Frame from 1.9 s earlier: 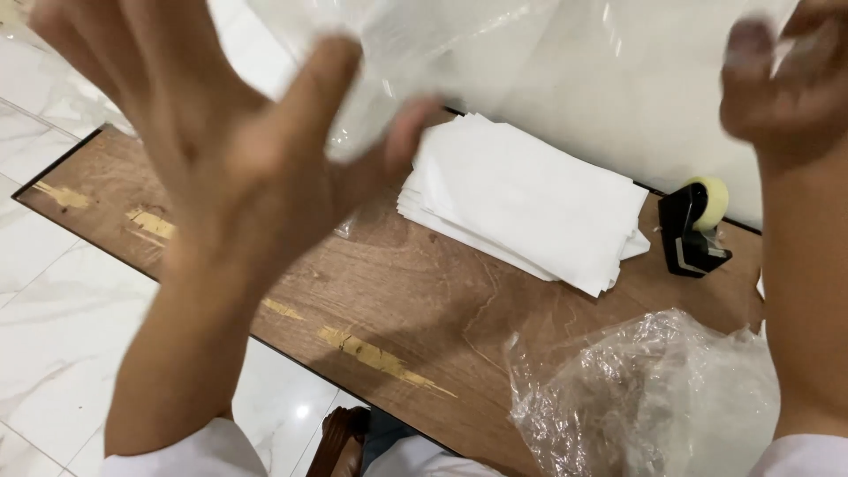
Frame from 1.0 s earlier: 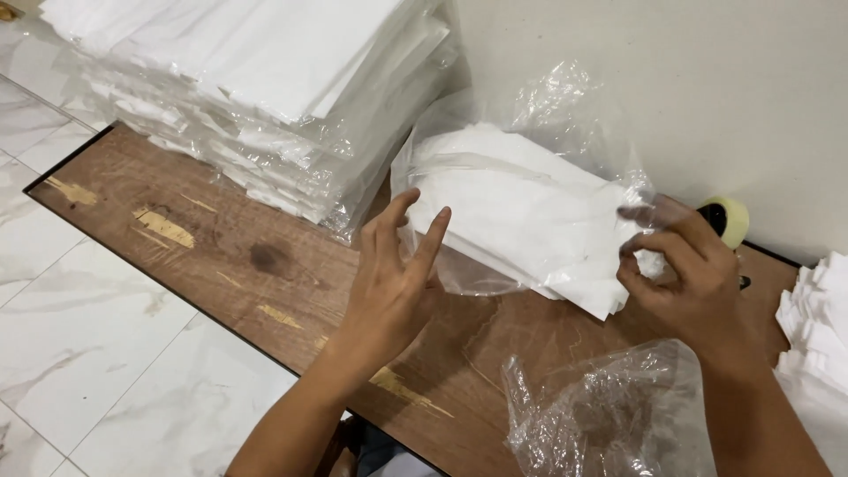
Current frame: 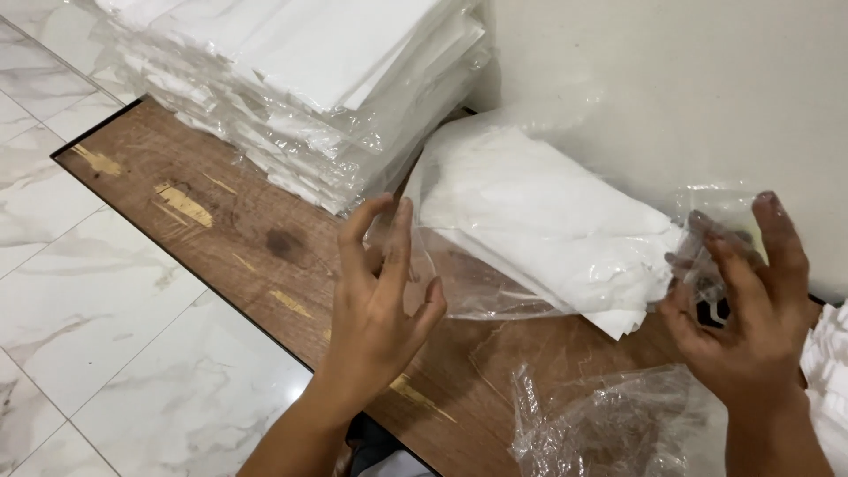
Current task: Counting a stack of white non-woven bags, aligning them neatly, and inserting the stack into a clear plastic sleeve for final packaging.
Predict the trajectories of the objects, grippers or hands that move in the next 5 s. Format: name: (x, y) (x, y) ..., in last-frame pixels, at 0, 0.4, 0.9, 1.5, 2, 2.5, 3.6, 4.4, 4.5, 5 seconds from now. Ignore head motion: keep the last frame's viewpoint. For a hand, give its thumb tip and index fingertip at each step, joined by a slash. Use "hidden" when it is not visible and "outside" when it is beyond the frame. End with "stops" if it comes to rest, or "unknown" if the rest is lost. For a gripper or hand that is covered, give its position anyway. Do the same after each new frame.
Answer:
stack of white non-woven bags: (550, 225) (550, 225) (550, 225) (555, 232) (549, 229) (544, 227) (589, 265) (599, 279) (602, 276) (614, 268)
clear plastic sleeve: (550, 212) (545, 224) (445, 255) stops
left hand: (433, 269)/(407, 205) (433, 287)/(405, 219) (567, 458)/(576, 430) (522, 281)/(501, 273) (529, 258)/(498, 279) (515, 261)/(500, 261) (541, 253)/(524, 270) (592, 261)/(549, 275) (592, 261)/(540, 278) (651, 266)/(604, 274)
right hand: (679, 272)/(718, 229) (666, 290)/(691, 256) (543, 359)/(540, 331) (618, 203)/(611, 191) (582, 214)/(592, 176) (571, 221)/(579, 186) (632, 270)/(614, 215) (615, 286)/(597, 242) (610, 287)/(599, 244) (599, 331)/(593, 241)

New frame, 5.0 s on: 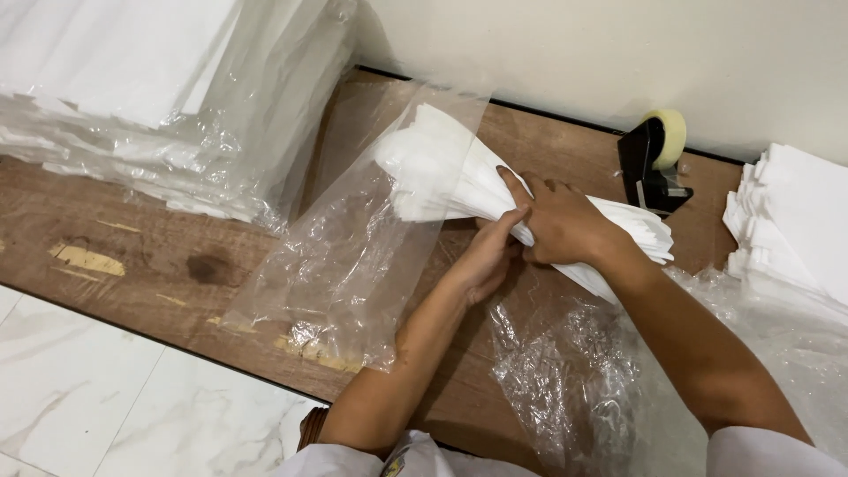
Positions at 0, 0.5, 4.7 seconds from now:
clear plastic sleeve: (364, 228) (364, 228) (431, 187)
left hand: (542, 187)/(519, 202) (558, 206)/(531, 206) (501, 277)/(499, 257)
right hand: (530, 258)/(505, 171) (547, 238)/(503, 172) unknown

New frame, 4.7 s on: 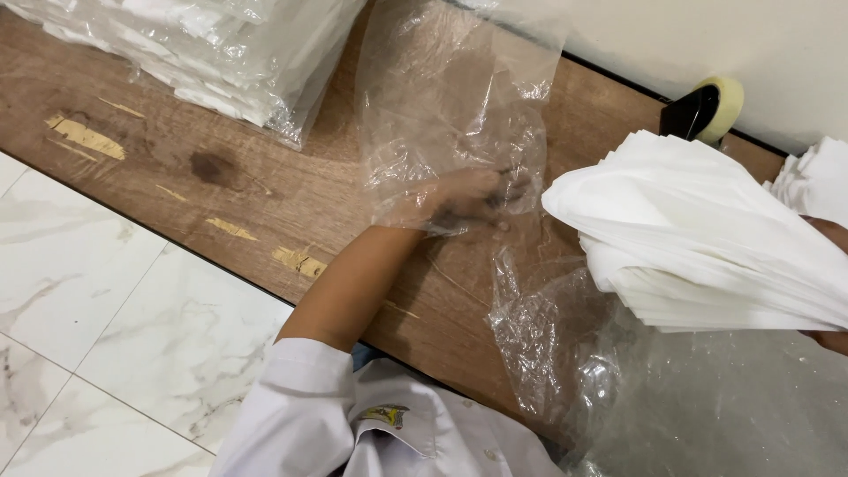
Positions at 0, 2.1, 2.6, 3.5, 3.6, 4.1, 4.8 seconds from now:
stack of white non-woven bags: hidden hidden hidden (665, 312) (670, 318) (666, 296) (612, 243)
clear plastic sleeve: (457, 117) (463, 139) (464, 124) (475, 105) (479, 100) (490, 103) (493, 116)
left hand: (513, 224)/(515, 204) (508, 281)/(509, 281) (548, 208)/(534, 221) (561, 143)/(569, 94) (567, 115)/(575, 97) (635, 160)/(623, 147) (583, 231)/(604, 230)

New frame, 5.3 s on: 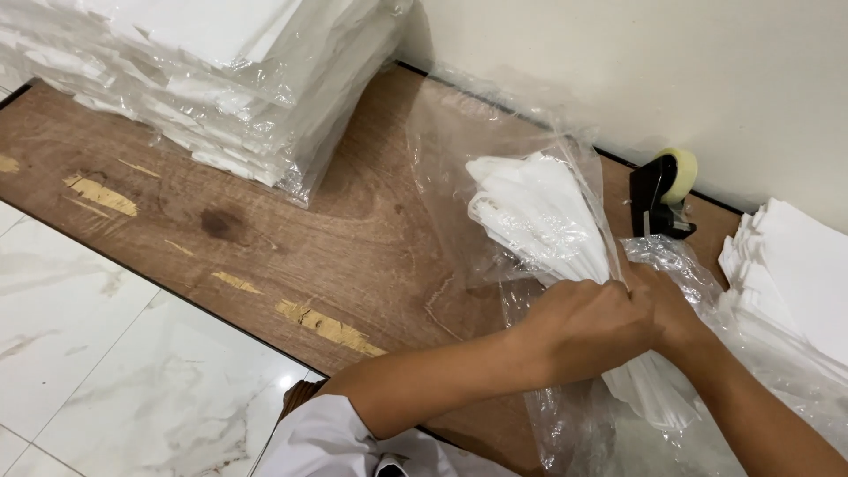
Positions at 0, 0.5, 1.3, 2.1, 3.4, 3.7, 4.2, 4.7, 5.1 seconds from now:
stack of white non-woven bags: (583, 272) (592, 271) (592, 209) (600, 207) (497, 230) (489, 232) (503, 227) (504, 222) (503, 194)
clear plastic sleeve: (517, 186) (520, 181) (579, 138) (603, 154) (495, 197) (487, 206) (500, 214) (503, 213) (503, 205)
left hand: (628, 317)/(624, 304) (545, 276)/(553, 226) (630, 307)/(644, 289) (539, 278)/(515, 220) (499, 319)/(465, 280) (487, 318)/(464, 290) (481, 307)/(481, 291) (484, 313)/(484, 326) (486, 325)/(495, 323)
right hand: (609, 296)/(612, 265) (580, 288)/(626, 239) (603, 251)/(651, 193) (626, 226)/(629, 225) (553, 258)/(558, 227) (554, 300)/(564, 262) (532, 378)/(541, 373) (509, 349)/(506, 324) (496, 301)/(514, 304)

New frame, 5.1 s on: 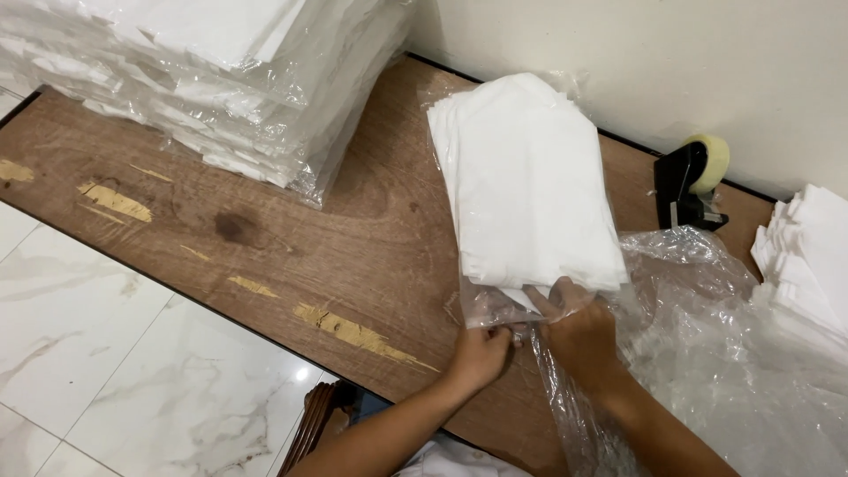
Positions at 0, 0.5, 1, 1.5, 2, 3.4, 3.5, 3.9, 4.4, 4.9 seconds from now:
stack of white non-woven bags: (527, 188) (529, 190) (539, 196) (539, 191) (533, 191) (531, 197) (531, 197) (530, 195) (509, 182) (513, 194)
left hand: (512, 324)/(520, 321) (493, 325)/(457, 281) (497, 346)/(502, 315) (491, 224)/(459, 193) (484, 233)/(454, 197) (522, 311)/(541, 290) (553, 317)/(548, 301) (572, 330)/(567, 345) (569, 346)/(576, 335) (484, 347)/(504, 278)
right hand: (523, 299)/(541, 302) (532, 315)/(549, 274) (572, 314)/(596, 285) (592, 287)/(636, 266) (617, 259)/(639, 258) (565, 356)/(563, 322) (556, 346)/(554, 311) (549, 333)/(551, 330) (553, 321)/(560, 321) (623, 298)/(619, 297)

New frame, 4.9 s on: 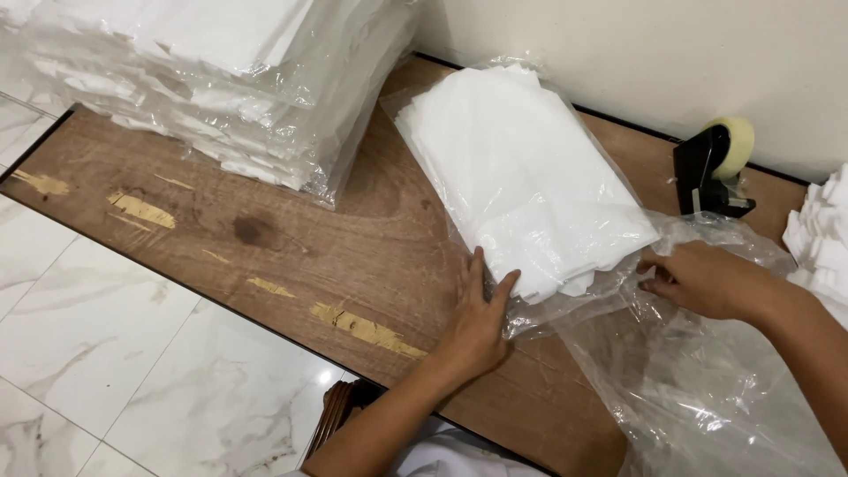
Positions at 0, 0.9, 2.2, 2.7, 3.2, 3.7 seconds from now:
stack of white non-woven bags: (523, 183) (504, 160) (497, 159) (503, 157) stops
clear plastic sleeve: (527, 196) (507, 170) (499, 171) (506, 172) stops
left hand: (499, 338)/(516, 268) (448, 255)/(455, 224) (524, 342)/(492, 273) (527, 321)/(497, 265) (533, 315)/(503, 264) (529, 323)/(495, 269)
right hand: (641, 285)/(638, 284) (566, 294)/(577, 280) (533, 309)/(518, 270) (535, 298)/(534, 276) (593, 255)/(593, 242) (571, 218)/(593, 208)

